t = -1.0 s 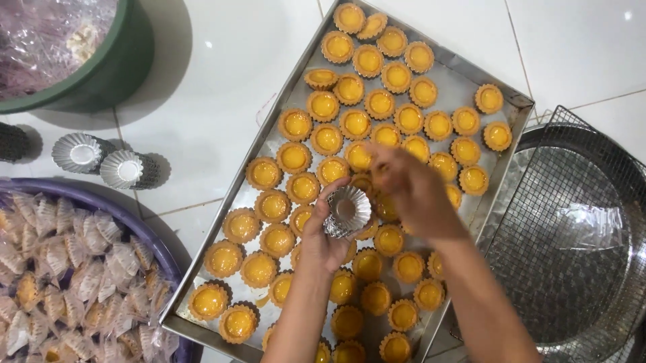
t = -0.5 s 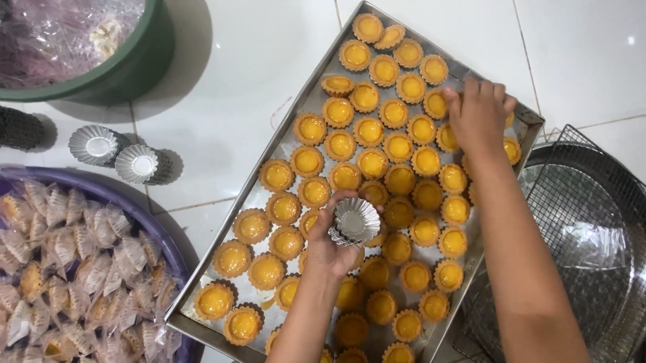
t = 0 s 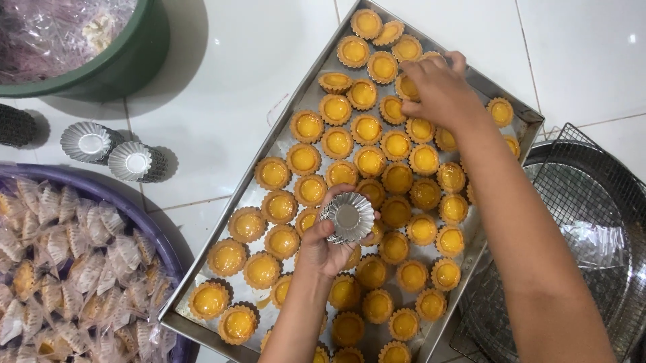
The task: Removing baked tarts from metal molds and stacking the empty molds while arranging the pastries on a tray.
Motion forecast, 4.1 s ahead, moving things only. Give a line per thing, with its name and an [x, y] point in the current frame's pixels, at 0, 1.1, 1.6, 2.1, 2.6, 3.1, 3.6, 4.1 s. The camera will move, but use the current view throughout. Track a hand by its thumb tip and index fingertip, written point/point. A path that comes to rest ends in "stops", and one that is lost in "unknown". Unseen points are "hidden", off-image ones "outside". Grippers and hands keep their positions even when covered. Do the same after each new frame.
stack of fluted metal molds: [347, 217] [340, 216] [340, 216] [340, 220] [337, 217] [338, 217] [340, 219] [333, 220]
fluted metal tart mold: [433, 64] [437, 69] [462, 69] [345, 205] [339, 199] [339, 201] hidden hidden
fluted metal tart mold: [407, 50] [407, 50] [407, 50] [407, 50] [432, 38] [460, 25] [350, 203] [340, 211]
yellow egg tart: [432, 61] [437, 68] [451, 84] [465, 101] [465, 101] [465, 101] [465, 101] hidden
yellow egg tart: [407, 49] [407, 49] [407, 49] [407, 49] [407, 49] [407, 49] [407, 49] [394, 55]
yellow egg tart: [390, 32] [390, 32] [390, 32] [390, 32] [379, 32] [405, 55] stops
left hand: [331, 225]/[349, 191] [322, 216]/[342, 191] [322, 213]/[345, 190] [316, 206]/[335, 193] [318, 208]/[333, 186] [316, 210]/[336, 187] [319, 203]/[337, 185] [313, 218]/[329, 193]
right hand: [401, 107]/[401, 61] [418, 65]/[434, 68] [462, 66]/[479, 43] [415, 84]/[421, 97] [366, 45]/[384, 5] [453, 23]/[451, 7] [354, 171]/[358, 149] [408, 50]/[402, 15]

